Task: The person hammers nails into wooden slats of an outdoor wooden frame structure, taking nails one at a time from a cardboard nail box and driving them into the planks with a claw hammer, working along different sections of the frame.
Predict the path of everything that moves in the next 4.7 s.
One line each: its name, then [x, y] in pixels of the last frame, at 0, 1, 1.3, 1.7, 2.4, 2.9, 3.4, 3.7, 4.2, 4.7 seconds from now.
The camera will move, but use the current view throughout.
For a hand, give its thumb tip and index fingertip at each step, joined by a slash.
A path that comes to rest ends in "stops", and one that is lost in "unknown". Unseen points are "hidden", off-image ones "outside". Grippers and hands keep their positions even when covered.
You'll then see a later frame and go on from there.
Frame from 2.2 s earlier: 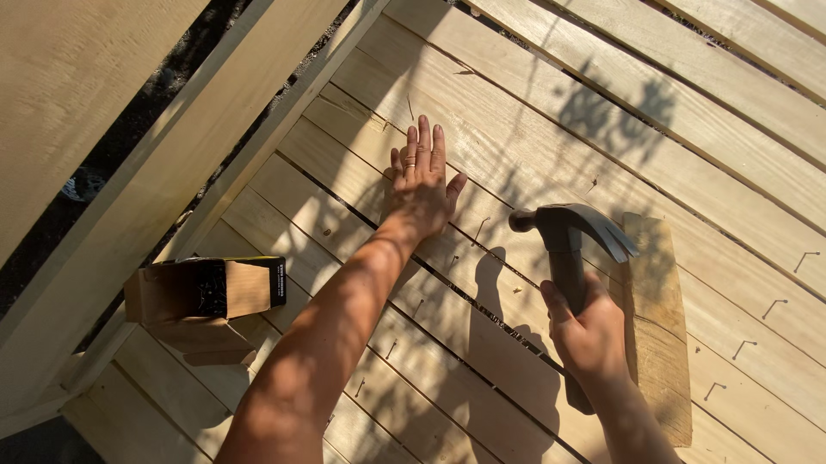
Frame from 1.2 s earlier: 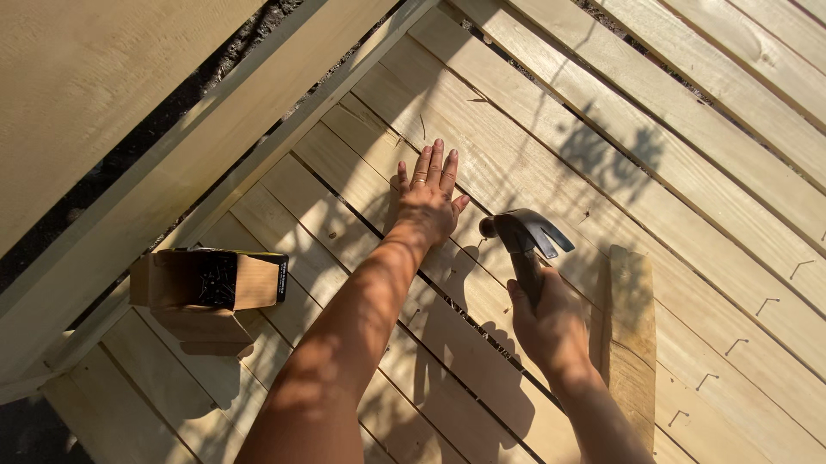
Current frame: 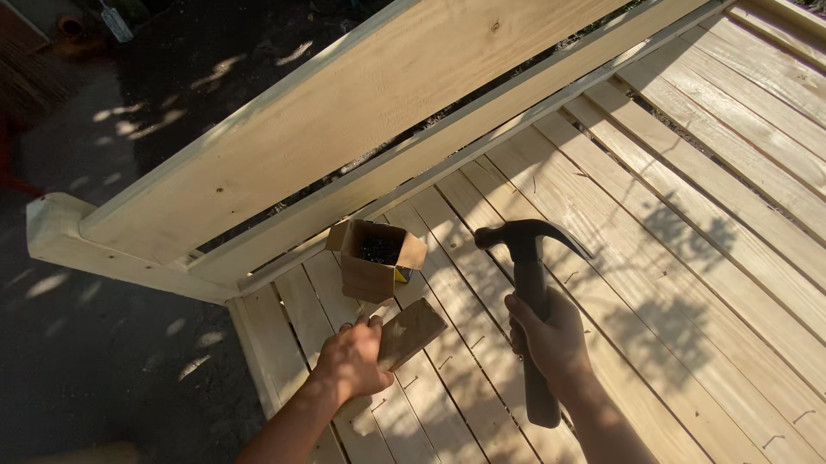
claw hammer: [529, 286] [594, 210] [625, 231] [649, 297] [649, 324] [661, 313] [669, 339] [669, 343] [651, 335] [656, 331]
steel nail: hidden hidden [444, 224] [570, 225] [619, 261] [621, 260] [620, 263] [622, 267] [620, 270] [618, 273]
left hand: [387, 375]/[378, 330] [410, 260]/[410, 264] [429, 254]/[421, 252] [542, 254]/[536, 253] [585, 304]/[582, 300] [584, 290]/[584, 285] [587, 289]/[587, 284] [589, 296]/[588, 291] stops
right hand: [508, 301]/[517, 310] [580, 232]/[602, 231] [610, 246]/[621, 250] [632, 297]/[631, 308] [628, 325]/[629, 336] [642, 311]/[641, 322] [648, 341]/[646, 351] [648, 353]/[660, 359] [636, 347]/[648, 330] [645, 343]/[655, 329]

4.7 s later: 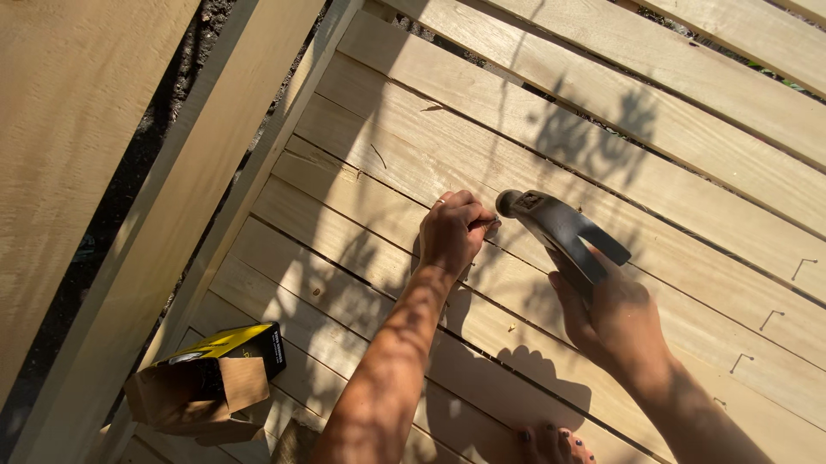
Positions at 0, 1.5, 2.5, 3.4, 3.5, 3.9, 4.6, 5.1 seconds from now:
claw hammer: [568, 254] [476, 231] [625, 225] [602, 206] [604, 201] [600, 219] [606, 233] [606, 233]
yellow and black cardboard nail box: [209, 380] [209, 358] [373, 151] [366, 170] stops
steel nail: hidden hidden hidden [478, 188] [486, 181] [494, 189] [512, 209] [513, 210]
left hand: [495, 222]/[489, 217] [259, 344]/[247, 348] [359, 110]/[386, 90] [493, 182]/[494, 167] [495, 174]/[499, 158] [493, 194]/[489, 187] [500, 216]/[500, 202] [504, 215]/[504, 204]
right hand: [560, 276]/[566, 252] [468, 255]/[476, 257] [604, 243]/[604, 251] [590, 213]/[583, 224] [591, 207]/[584, 218] [591, 223]/[579, 236] [594, 237]/[582, 256] [593, 236]/[580, 262]

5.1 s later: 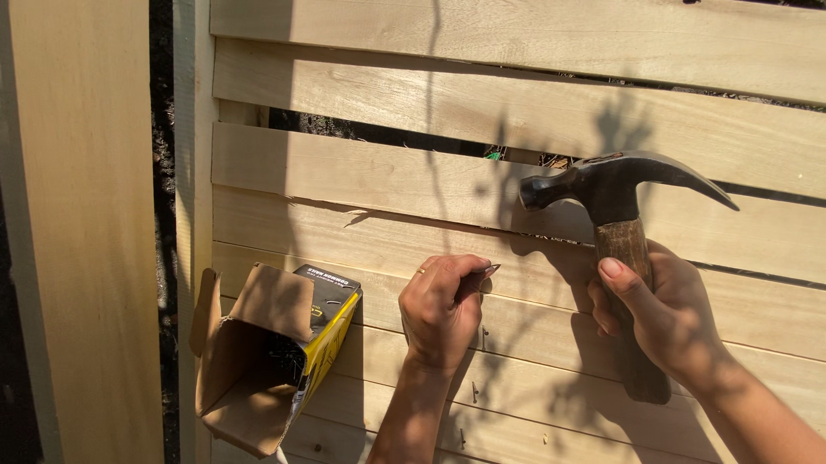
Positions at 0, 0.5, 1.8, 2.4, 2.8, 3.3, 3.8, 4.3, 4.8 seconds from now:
claw hammer: [621, 245] [618, 240] [608, 231] [600, 301] [632, 293] [646, 279] [609, 279] [601, 286] [600, 236]
steel nail: [492, 269] [493, 268] [519, 283] [512, 275] [514, 276] [506, 279] stops
left hand: [485, 266]/[478, 262] [481, 272]/[488, 244] [494, 251]/[481, 220] [495, 247]/[483, 203] [493, 246]/[478, 202] [461, 223]/[400, 182] [466, 219]/[405, 175] [464, 196]/[406, 152] [259, 262]/[250, 247]
right hand: [605, 260]/[598, 285] [605, 256]/[597, 280] [589, 242]/[590, 262] [592, 328]/[605, 300] [613, 327]/[625, 297] [625, 319]/[632, 279] [606, 322]/[610, 291] [590, 299]/[596, 264] [578, 266]/[596, 270]

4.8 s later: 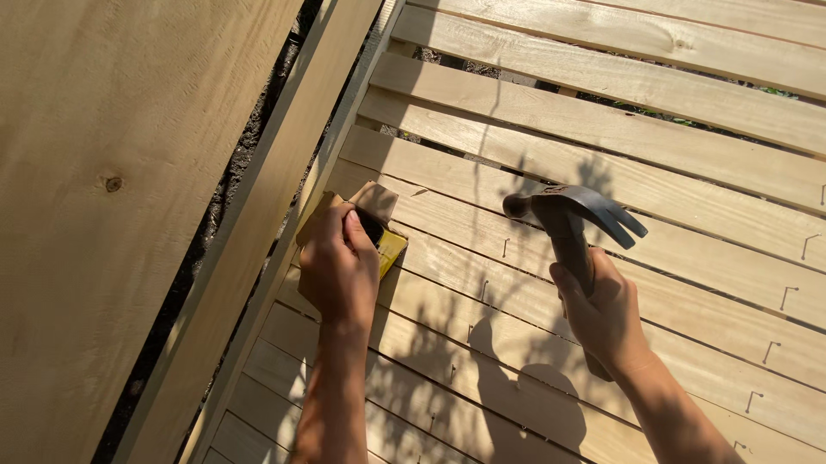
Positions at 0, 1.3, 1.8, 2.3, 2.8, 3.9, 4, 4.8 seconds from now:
claw hammer: [570, 251] [638, 247] [618, 255] [594, 290] [591, 292] [588, 246] [594, 238] [570, 257]
steel nail: hidden [498, 189] [516, 172] [525, 199] [525, 209] stops
left hand: [359, 217]/[356, 208] [485, 208]/[478, 196] [524, 204]/[521, 196] [516, 223]/[521, 217] [521, 227]/[522, 224] [523, 227]/[521, 223] [524, 226]/[521, 215] [502, 200]/[481, 162]
right hand: [554, 268]/[566, 277] [615, 254]/[613, 263] [614, 276]/[638, 262] [584, 312]/[608, 298] [580, 308]/[615, 297] [567, 265]/[584, 269] [574, 262]/[586, 265] [561, 290]/[579, 283]

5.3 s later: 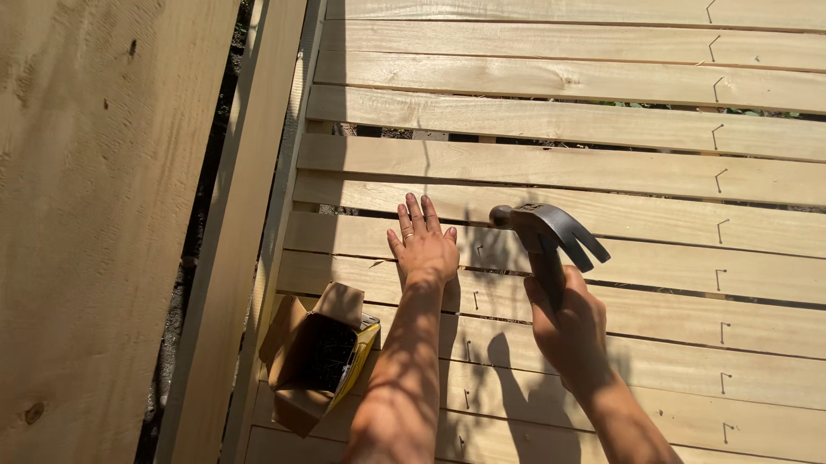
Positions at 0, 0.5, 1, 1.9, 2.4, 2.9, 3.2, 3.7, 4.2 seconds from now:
claw hammer: [545, 260] [483, 285] [551, 264] [549, 234] [556, 243] [554, 243] [554, 244] [550, 240] [545, 235]
steel nail: hidden hidden hidden [460, 214] [475, 208] [479, 208] stops
left hand: [451, 233]/[424, 199] [325, 300]/[328, 297] [339, 293]/[337, 307] [453, 220]/[458, 206] [468, 213]/[470, 188] [469, 214]/[477, 176] [472, 214]/[475, 178] [478, 214]/[470, 184] [483, 211]/[472, 180]
right hand: [530, 282]/[541, 281] [473, 301]/[476, 304] [537, 270]/[535, 285] [537, 231]/[536, 254] [544, 242]/[540, 256] [542, 242]/[539, 258] [543, 244]/[538, 260] [537, 244]/[541, 256] [528, 252]/[544, 253]

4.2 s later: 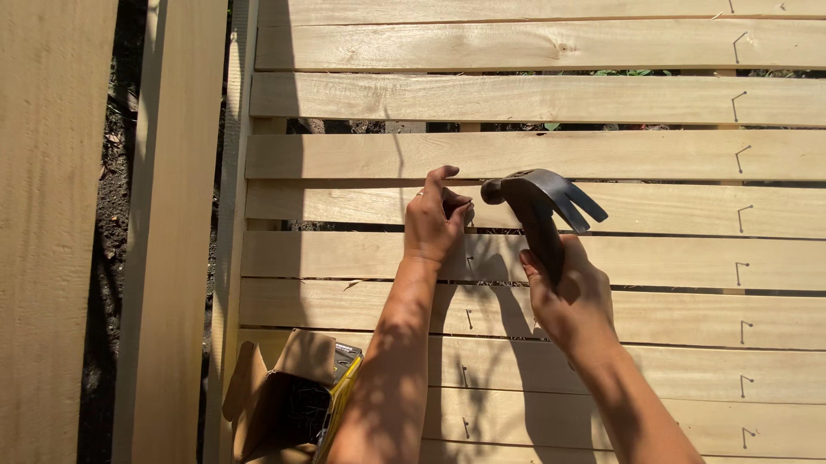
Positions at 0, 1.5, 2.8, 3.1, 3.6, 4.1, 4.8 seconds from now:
claw hammer: [541, 232] [473, 248] [544, 253] [566, 242] [524, 186] [536, 205] [536, 206]
yellow and black cardboard nail box: [297, 400] [300, 377] [287, 298] [279, 317] stops
steel nail: hidden hidden hidden hidden [425, 176] [459, 160] [465, 164]
left hand: [469, 201]/[454, 168] [293, 350]/[298, 342] [271, 299]/[266, 283] [268, 293]/[266, 283] [428, 180]/[425, 167] [453, 154]/[451, 151] [459, 150]/[463, 145]
right hand: [523, 254]/[541, 251] [458, 258]/[464, 268] [528, 259]/[530, 273] [540, 249]/[549, 257] [512, 208]/[527, 215] [520, 222]/[536, 230] [521, 224]/[539, 227]

